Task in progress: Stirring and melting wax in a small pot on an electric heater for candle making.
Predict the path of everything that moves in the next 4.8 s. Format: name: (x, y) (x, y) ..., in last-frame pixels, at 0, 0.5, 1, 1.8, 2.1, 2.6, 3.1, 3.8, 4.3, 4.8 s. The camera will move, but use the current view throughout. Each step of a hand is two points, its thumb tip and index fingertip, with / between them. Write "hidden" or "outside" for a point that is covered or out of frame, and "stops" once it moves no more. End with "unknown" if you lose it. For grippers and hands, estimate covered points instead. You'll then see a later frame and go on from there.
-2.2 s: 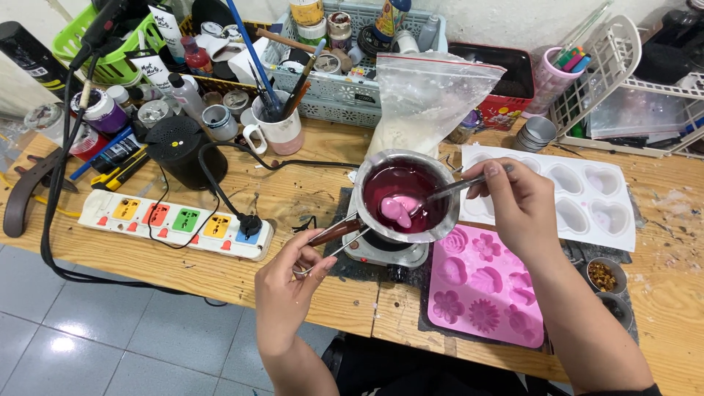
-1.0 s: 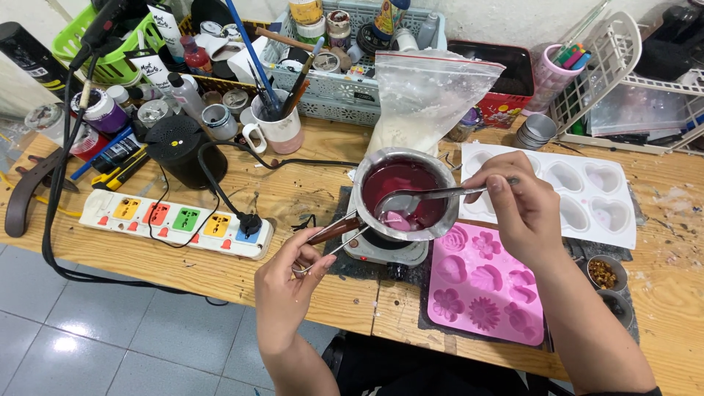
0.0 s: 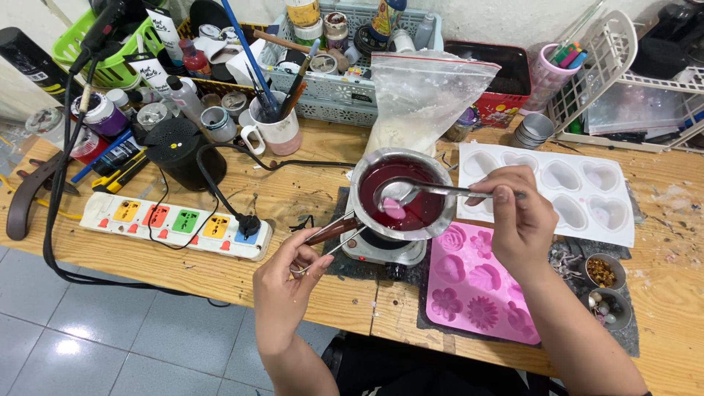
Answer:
metal spoon: (436, 188) (446, 176) (438, 194) (445, 205) (449, 207) (451, 210) (461, 205) (466, 209) (462, 206) (471, 206)
right hand: (497, 187)/(479, 188) (505, 181)/(489, 183) (476, 168)/(459, 180) (502, 200)/(487, 204) (511, 222)/(499, 225) (508, 244)/(499, 236) (542, 246)/(522, 234) (542, 270)/(526, 251) (531, 249)/(515, 239) (556, 262)/(533, 245)

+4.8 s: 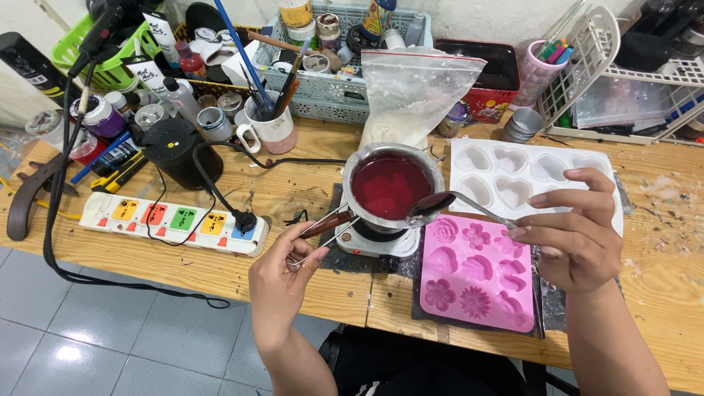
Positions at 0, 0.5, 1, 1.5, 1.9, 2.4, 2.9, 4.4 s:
metal spoon: (461, 197) (464, 182) (447, 177) stops
dark metal tweezers: (538, 304) (538, 304) (538, 304) (538, 304) (562, 308) (554, 268) (473, 232) (550, 309)
right hand: (541, 245)/(520, 231) (518, 218)/(515, 213) (500, 187)/(497, 160) (552, 313)/(564, 315) (558, 317)/(573, 319) (542, 272)/(545, 259) (477, 240)/(480, 232) (558, 319)/(565, 310)

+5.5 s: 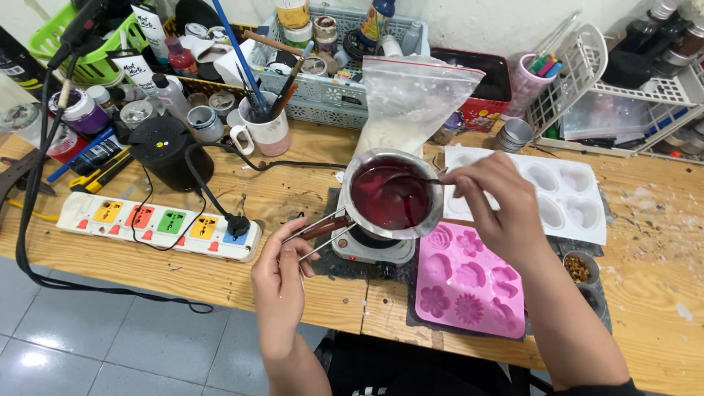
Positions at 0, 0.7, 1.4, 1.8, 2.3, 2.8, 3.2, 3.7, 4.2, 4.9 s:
metal spoon: (422, 179) (427, 194) (433, 200) (434, 186) (430, 185) (437, 175) (439, 175) (437, 195) (418, 196) (430, 181)
right hand: (456, 179)/(448, 176) (475, 175)/(457, 181) (463, 185)/(450, 192) (494, 164)/(476, 170) (449, 178)/(442, 177) (496, 155)/(479, 159) (494, 160)/(481, 165) (455, 205)/(462, 205) (434, 203)/(436, 197) (437, 185)/(444, 182)

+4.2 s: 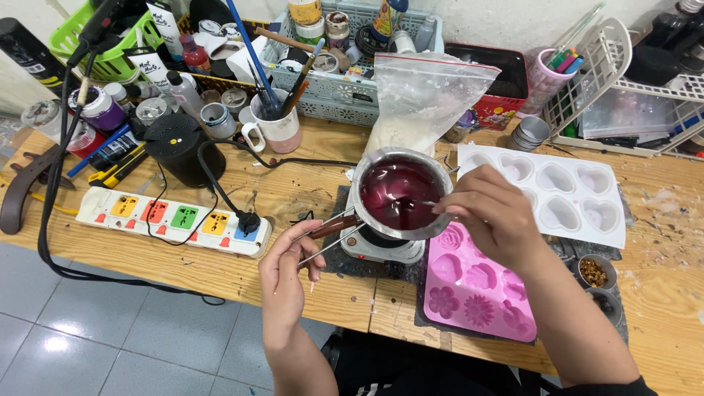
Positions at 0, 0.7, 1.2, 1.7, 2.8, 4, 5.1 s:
metal spoon: (424, 202) (436, 188) (415, 198) (419, 200) (438, 184) (424, 193) (439, 175)
right hand: (440, 210)/(442, 204) (443, 192)/(450, 188) (439, 202)/(431, 201) (444, 213)/(437, 207) (460, 202)/(455, 193) (450, 202)/(440, 196) (508, 157)/(477, 161)

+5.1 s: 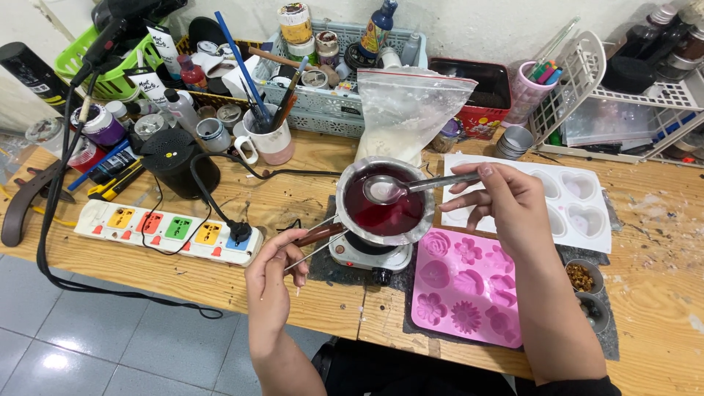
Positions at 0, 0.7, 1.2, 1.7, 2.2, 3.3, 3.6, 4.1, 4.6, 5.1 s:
metal spoon: (422, 184) (404, 205) (423, 205) (426, 186) (433, 206) (418, 205) (433, 207) (421, 196) (426, 193) (424, 209)
right hand: (486, 166)/(458, 170) (429, 219)/(422, 207) (441, 195)/(430, 197) (470, 178)/(457, 178) (452, 191)/(441, 198) (440, 208)/(438, 207) (467, 177)/(452, 190) (470, 179)/(455, 184) (480, 180)/(466, 184) (446, 191)/(440, 197)

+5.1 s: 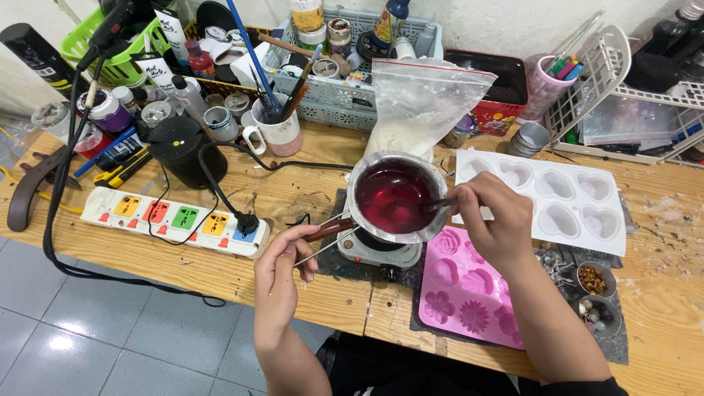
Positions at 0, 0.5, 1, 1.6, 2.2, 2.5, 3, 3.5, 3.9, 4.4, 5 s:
metal spoon: (437, 205) (436, 195) (444, 189) (443, 192) (443, 205) (442, 207) (440, 208) (439, 207) (437, 206) (437, 203) (439, 194)
right hand: (461, 187)/(454, 193) (483, 170)/(465, 178) (490, 176)/(477, 178) (492, 179)/(481, 182) (496, 201)/(492, 204) (490, 210)/(488, 211) (495, 213)/(490, 214) (493, 207)/(485, 213) (493, 203)/(479, 208) (497, 185)/(477, 196) (471, 199)/(470, 202)

